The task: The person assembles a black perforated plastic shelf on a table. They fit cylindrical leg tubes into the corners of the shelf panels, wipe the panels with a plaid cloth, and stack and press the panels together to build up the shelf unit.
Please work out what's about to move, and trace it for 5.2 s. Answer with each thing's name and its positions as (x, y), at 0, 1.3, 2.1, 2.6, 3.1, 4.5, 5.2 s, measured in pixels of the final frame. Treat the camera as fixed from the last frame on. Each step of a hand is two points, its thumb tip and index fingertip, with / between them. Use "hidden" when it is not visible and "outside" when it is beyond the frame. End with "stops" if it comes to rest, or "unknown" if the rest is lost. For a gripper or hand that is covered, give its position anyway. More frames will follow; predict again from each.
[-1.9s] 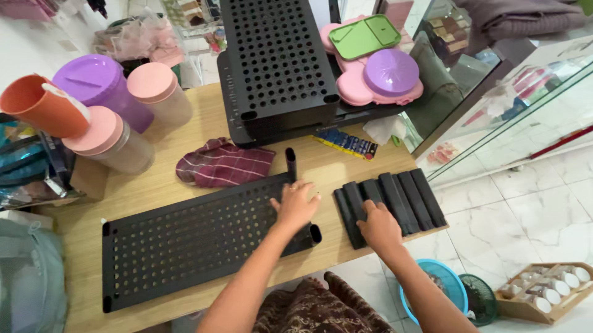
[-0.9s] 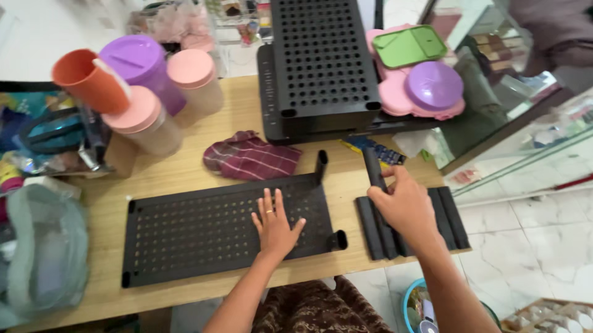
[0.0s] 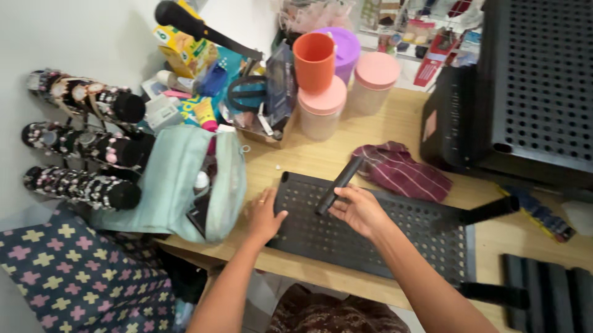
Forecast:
black plastic leg tube: (339, 185) (281, 165) stops
black plastic leg tube: hidden hidden hidden hidden hidden (529, 245) (357, 218)
left hand: (285, 214)/(273, 188) (280, 211)/(272, 178) (285, 210)/(273, 176) (327, 225)/(329, 205) (467, 259)/(477, 246) (416, 244)/(419, 225) (282, 231)/(279, 218)
right hand: (339, 190)/(338, 187) (273, 175)/(284, 155) (275, 178)/(282, 159) (348, 200)/(353, 196) outside/(585, 243) (536, 268)/(543, 228) (356, 231)/(351, 209)

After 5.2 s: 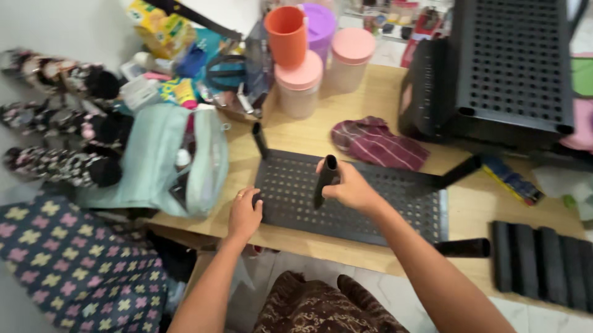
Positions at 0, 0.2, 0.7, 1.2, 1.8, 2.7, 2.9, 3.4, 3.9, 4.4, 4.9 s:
black plastic leg tube: (324, 181) (292, 185) (266, 192) (255, 193) (239, 197) hidden hidden hidden hidden (247, 207) (247, 207)
left hand: (260, 202)/(257, 190) (244, 206)/(243, 199) (242, 208)/(242, 210) (240, 210)/(240, 209) (241, 210)/(239, 210) (236, 163)/(237, 158) (274, 169)/(261, 152) (284, 178)/(268, 161) (276, 162)/(254, 136) (280, 140)/(262, 117) (281, 156)/(263, 130)
right hand: (323, 193)/(318, 173) (293, 189)/(294, 173) (265, 190)/(269, 179) (244, 197)/(250, 181) (227, 209)/(234, 187) (297, 203)/(303, 177) (404, 194)/(420, 175) (459, 215)/(468, 207) (460, 203)/(486, 183) (453, 183)/(483, 159) (454, 192)/(484, 168)

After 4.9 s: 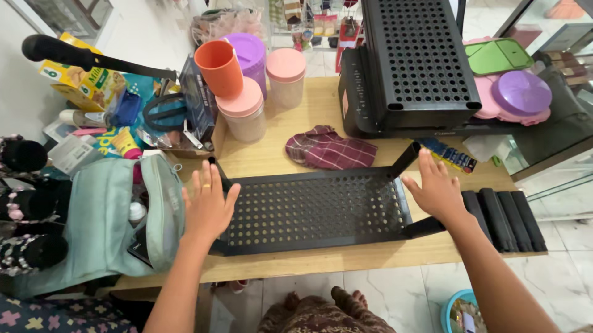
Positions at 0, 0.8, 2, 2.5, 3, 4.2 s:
maroon plaid cloth: (330, 150) (330, 150) (315, 143) (348, 191) (310, 194) (333, 186)
left hand: (237, 187)/(212, 164) (246, 207)/(222, 178) (270, 200)/(260, 182) (265, 200)/(254, 183) (256, 199)/(244, 184) (206, 202)/(189, 188)
right hand: (404, 180)/(422, 151) (410, 185)/(422, 169) (312, 142)/(317, 136) (322, 189)/(331, 167) (297, 194)/(300, 176) (309, 186)/(317, 166)

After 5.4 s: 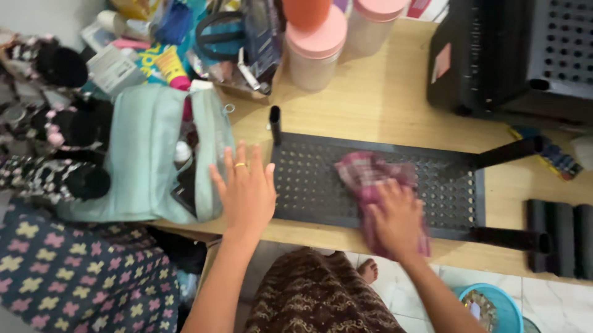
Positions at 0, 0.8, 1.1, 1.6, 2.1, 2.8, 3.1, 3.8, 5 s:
maroon plaid cloth: (382, 199) (392, 178) (441, 164) (462, 183) (387, 156) (384, 106) stops
black perforated shelf panel: (565, 37) (565, 37) (565, 37) (565, 37) (565, 37) (565, 37) (565, 37) outside outside
left hand: (272, 165)/(255, 143) (356, 178)/(351, 154) (357, 177)/(352, 152) (358, 178)/(352, 152) (359, 180)/(350, 153) (395, 115)/(383, 102) (500, 39)/(482, 34) (523, 63)/(500, 69) (529, 0)/(526, 10)
right hand: (371, 207)/(380, 183) (373, 180)/(383, 159) (422, 162)/(439, 143) (444, 173)/(471, 165) (370, 156)/(379, 135) (407, 77)/(412, 76) outside outside outside

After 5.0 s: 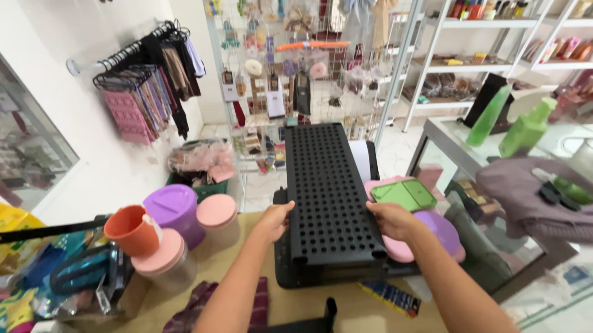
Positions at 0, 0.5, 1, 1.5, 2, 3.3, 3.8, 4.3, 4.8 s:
maroon plaid cloth: (208, 305) (208, 305) (208, 305) (208, 305) hidden hidden (275, 330) outside outside
black perforated shelf panel: (328, 187) (328, 184) (321, 180) (272, 188) (208, 278) outside outside outside outside
left hand: (294, 203)/(298, 207) (295, 183)/(299, 186) (282, 179)/(289, 182) (228, 189)/(238, 190) (155, 286)/(165, 290) outside outside outside outside
right hand: (369, 204)/(363, 209) (361, 186)/(356, 193) (355, 177)/(351, 185) (312, 208)/(316, 209) (264, 285)/(254, 280) (267, 286)/(268, 285) (285, 325)/outside outside outside

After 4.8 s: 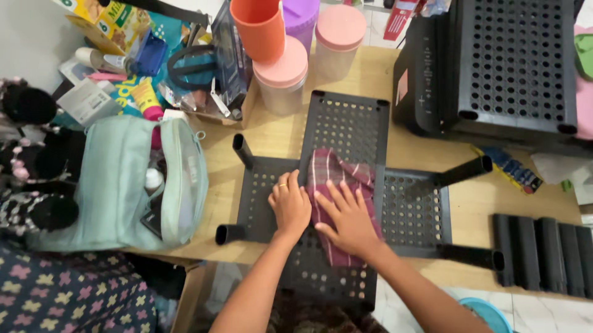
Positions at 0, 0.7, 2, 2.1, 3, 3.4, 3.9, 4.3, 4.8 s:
maroon plaid cloth: (343, 203) (345, 116) (350, 198) (357, 170) (344, 237) (330, 272) (352, 271) (352, 296) (388, 238)
black perforated shelf panel: (335, 196) (337, 182) (340, 193) (341, 192) (343, 199) (345, 196) (344, 193) (345, 198) (345, 202)
left hand: (303, 187)/(295, 170) (303, 175)/(299, 157) (307, 177)/(303, 159) (308, 177)/(305, 159) (305, 223)/(306, 204) (299, 226)/(304, 206) (307, 221)/(306, 203) stops
right hand: (317, 227)/(318, 193) (325, 114)/(335, 92) (334, 207)/(334, 181) (338, 178)/(343, 153) (325, 245)/(327, 218) (307, 285)/(310, 253) (336, 279)/(334, 252) (340, 305)/(328, 280) (374, 236)/(377, 210)

